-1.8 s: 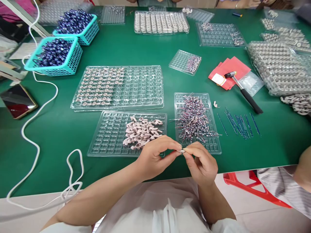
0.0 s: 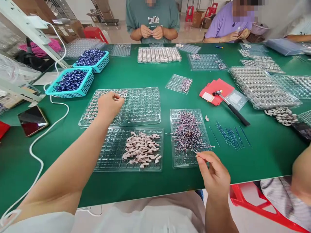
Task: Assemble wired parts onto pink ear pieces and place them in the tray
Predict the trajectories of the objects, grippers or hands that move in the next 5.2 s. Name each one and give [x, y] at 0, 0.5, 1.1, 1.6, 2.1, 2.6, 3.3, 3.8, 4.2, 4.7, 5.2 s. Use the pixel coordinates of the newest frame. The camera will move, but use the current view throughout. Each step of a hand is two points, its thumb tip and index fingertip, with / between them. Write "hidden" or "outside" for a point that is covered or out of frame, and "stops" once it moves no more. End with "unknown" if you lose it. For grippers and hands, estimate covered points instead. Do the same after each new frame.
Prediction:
pink ear piece: [117, 98] [173, 160] [166, 159] [163, 158] [161, 155] [162, 156] [163, 157] [164, 158] [164, 158] [163, 156] [168, 153]
small wired part: hidden hidden hidden [173, 161] [173, 158] [174, 159] [176, 162] [177, 163] [177, 163] [178, 161] [181, 157]
left hand: [122, 98]/[121, 102] [172, 161]/[177, 160] [167, 161]/[170, 167] [177, 164]/[172, 163] [171, 155]/[169, 161] [173, 156]/[172, 161] [174, 158]/[171, 164] [174, 159]/[170, 165] [173, 158]/[171, 166] [173, 157]/[170, 164] [170, 155]/[179, 151]
right hand: [199, 160]/[196, 156] [192, 154]/[186, 156] [190, 156]/[187, 160] [177, 165]/[173, 162] [174, 162]/[172, 158] [178, 163]/[175, 160] [181, 163]/[179, 165] [183, 163]/[181, 166] [184, 163]/[181, 166] [185, 161]/[183, 162] [188, 159]/[187, 159]

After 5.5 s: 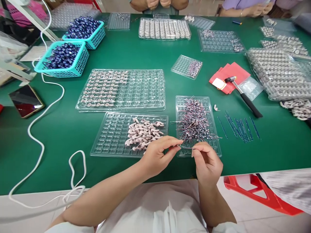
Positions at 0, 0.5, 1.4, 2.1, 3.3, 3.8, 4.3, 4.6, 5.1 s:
pink ear piece: [177, 145] [177, 147] [177, 147] [177, 148] [180, 150] [181, 151] [183, 148] [173, 140] hidden
left hand: [179, 147]/[185, 144] [182, 152]/[180, 147] [183, 151]/[179, 146] [178, 147]/[179, 147] [180, 149]/[182, 151] [180, 151]/[184, 150] [179, 151]/[184, 147] [169, 144]/[172, 139] [109, 94]/[110, 89]
right hand: [195, 151]/[195, 151] [194, 152]/[193, 153] [188, 150]/[186, 151] [183, 150]/[180, 150] [183, 153]/[181, 152] [184, 155]/[182, 152] [187, 154]/[186, 149] [190, 152]/[190, 145] [191, 153]/[188, 149]

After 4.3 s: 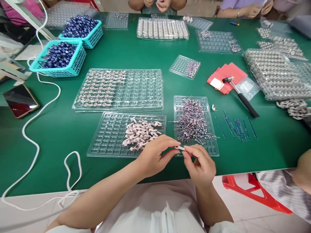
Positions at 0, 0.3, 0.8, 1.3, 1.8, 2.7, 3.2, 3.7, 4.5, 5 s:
pink ear piece: [181, 148] [170, 139] hidden hidden hidden hidden hidden hidden hidden hidden
pink ear piece: hidden hidden hidden [115, 78] [122, 76] [178, 151] [173, 148] hidden hidden hidden
small wired part: hidden hidden hidden hidden hidden hidden hidden [195, 149] [183, 151] [181, 151]
left hand: [177, 150]/[182, 147] [167, 144]/[169, 139] [106, 94]/[107, 89] [122, 82]/[119, 83] [128, 80]/[128, 83] [180, 146]/[180, 146] [173, 144]/[179, 147] [180, 152]/[184, 149] [180, 154]/[178, 157] [176, 152]/[180, 150]
right hand: [185, 153]/[184, 148] [188, 152]/[187, 145] [188, 153]/[186, 148] [191, 153]/[188, 149] [202, 145]/[198, 142] [200, 145]/[197, 141] [196, 149]/[193, 152] [196, 149]/[196, 150] [186, 156]/[185, 145] [185, 154]/[183, 152]

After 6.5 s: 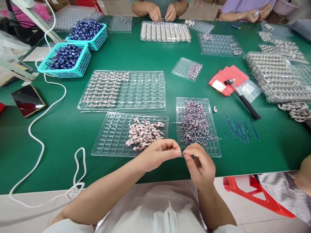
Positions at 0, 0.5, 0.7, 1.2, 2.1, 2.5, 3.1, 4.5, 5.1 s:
pink ear piece: hidden hidden hidden [171, 142] [177, 145] [178, 145] [178, 146] [181, 147] [182, 150]
small wired part: [183, 153] [184, 154] [184, 154] [186, 151] [188, 148] [187, 148] [185, 148] hidden hidden
left hand: [185, 153]/[177, 157] [185, 152]/[177, 157] [184, 152]/[176, 157] [175, 146]/[181, 142] [182, 150]/[181, 142] [182, 149]/[180, 146] [182, 149]/[180, 146] [180, 148]/[181, 146] [181, 151]/[184, 150]
right hand: [187, 156]/[184, 154] [190, 154]/[188, 154] [190, 154]/[188, 155] [193, 152]/[192, 151] [193, 153]/[194, 150] [192, 152]/[192, 149] [190, 152]/[189, 149] [186, 154]/[187, 145] [187, 154]/[185, 151]

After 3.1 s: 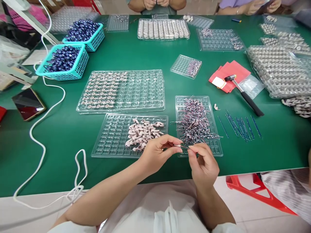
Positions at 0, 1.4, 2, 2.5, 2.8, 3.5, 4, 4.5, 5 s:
pink ear piece: [178, 146] [181, 147] [182, 149] [183, 150] [183, 151] hidden hidden hidden hidden
left hand: [182, 149]/[180, 146] [180, 148]/[181, 146] [181, 151]/[184, 150] [182, 152]/[184, 151] [181, 152]/[183, 151] [153, 129]/[153, 123] [175, 144]/[178, 144] [181, 153]/[188, 140] [183, 152]/[190, 145]
right hand: [190, 152]/[189, 149] [186, 154]/[187, 144] [187, 153]/[185, 151] [187, 155]/[186, 151] [187, 155]/[186, 152] [202, 146]/[200, 143] [193, 143]/[192, 146] [192, 148]/[190, 150] [187, 154]/[185, 145]

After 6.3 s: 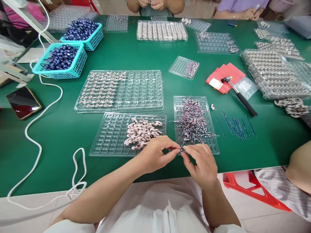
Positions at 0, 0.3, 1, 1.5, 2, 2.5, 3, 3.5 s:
pink ear piece: hidden hidden hidden hidden hidden hidden [102, 103] [138, 113]
left hand: [178, 150]/[181, 152] [178, 149]/[180, 149] [177, 150]/[174, 154] [180, 152]/[176, 157] [182, 152]/[176, 158] [173, 154]/[170, 160] [106, 104]/[105, 108] [136, 113]/[134, 114]
right hand: [184, 154]/[183, 149] [184, 154]/[181, 151] [182, 153]/[178, 152] [186, 156]/[183, 155] [190, 156]/[186, 155] [190, 157]/[189, 156] [189, 155]/[187, 156] [190, 153]/[187, 153]

